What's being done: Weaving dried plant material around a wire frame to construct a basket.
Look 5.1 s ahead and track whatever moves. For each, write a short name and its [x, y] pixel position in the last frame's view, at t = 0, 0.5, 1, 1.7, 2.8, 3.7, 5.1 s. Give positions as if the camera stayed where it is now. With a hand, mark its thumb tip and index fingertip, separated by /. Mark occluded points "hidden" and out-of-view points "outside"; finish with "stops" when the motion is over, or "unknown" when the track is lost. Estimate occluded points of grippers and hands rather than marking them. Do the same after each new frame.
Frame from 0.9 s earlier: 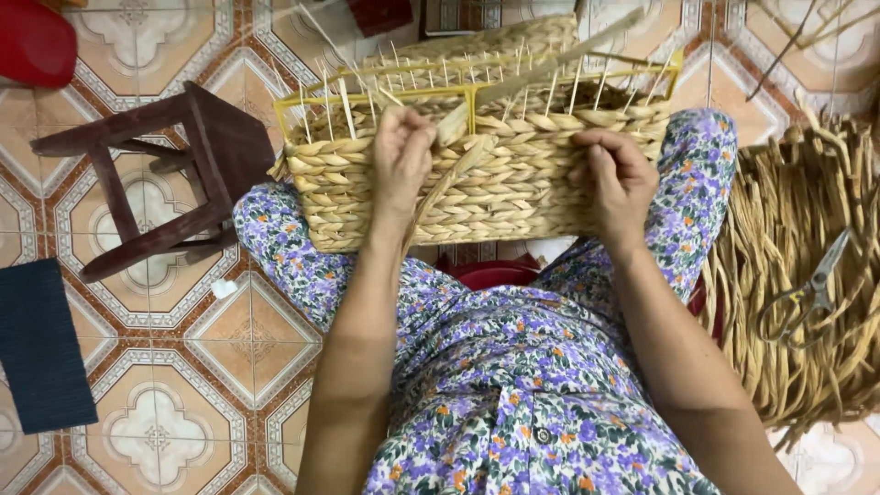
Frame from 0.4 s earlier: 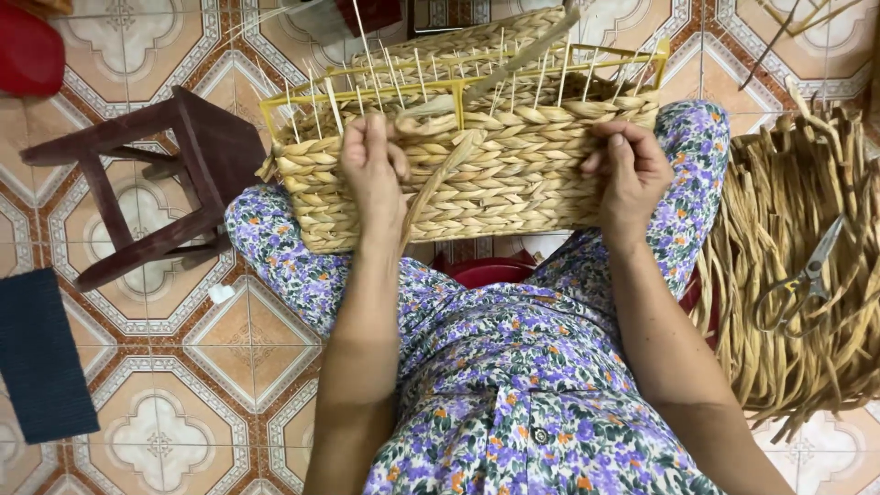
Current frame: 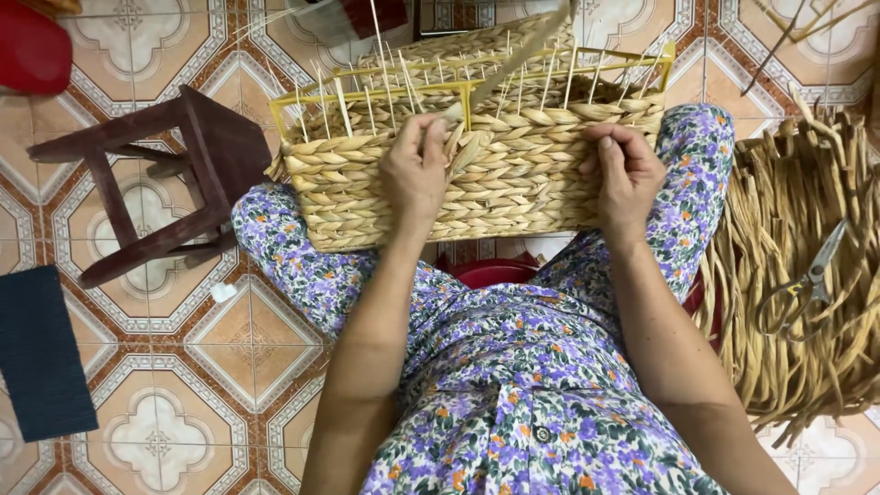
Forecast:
woven basket with yellow wire frame: [474, 155] [477, 155] [470, 152] [480, 160] [481, 155] [478, 165] [499, 158]
flat dried plant strand: [506, 69] [438, 141] [421, 156] [349, 175] [384, 265] [374, 58] [351, 160]
tan dried plant strand: [451, 168] [451, 168] [451, 168] [395, 198] [333, 237] [229, 153] [381, 174]
left hand: [440, 124]/[443, 124] [423, 159]/[424, 159] [400, 172]/[414, 169] [431, 175]/[460, 126] [450, 141]/[458, 133] [410, 112]/[397, 93] [324, 183]/[304, 161]
right hand: [608, 138]/[596, 131] [607, 139]/[595, 134] [603, 141]/[593, 135] [517, 117]/[506, 106] [462, 107]/[455, 116] [439, 111]/[442, 114] [685, 110]/[680, 96]

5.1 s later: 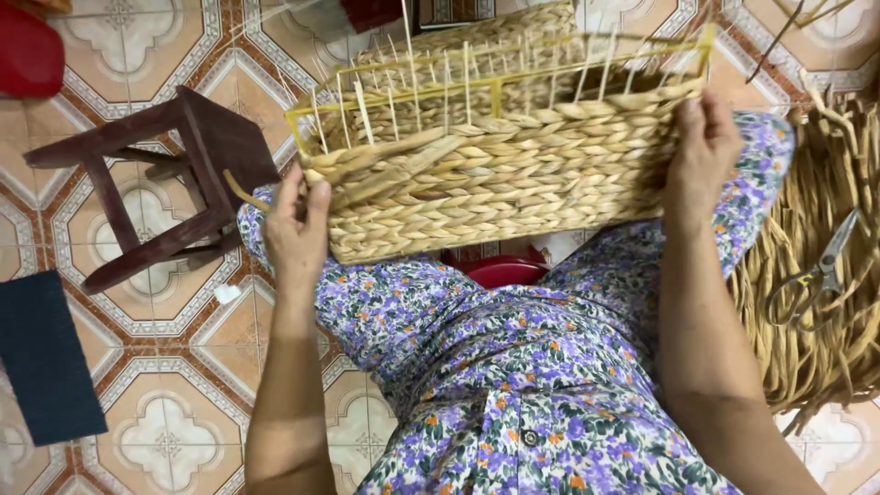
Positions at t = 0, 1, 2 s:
woven basket with yellow wire frame: [502, 155] [541, 141] [536, 137]
flat dried plant strand: [351, 161] [329, 178] [282, 135]
tan dried plant strand: [385, 179] [419, 159] [382, 215]
left hand: [323, 186]/[302, 163] [414, 172]/[421, 142] [452, 159]/[428, 123]
right hand: [690, 103]/[685, 88] [497, 159]/[489, 126] [455, 127]/[455, 138]

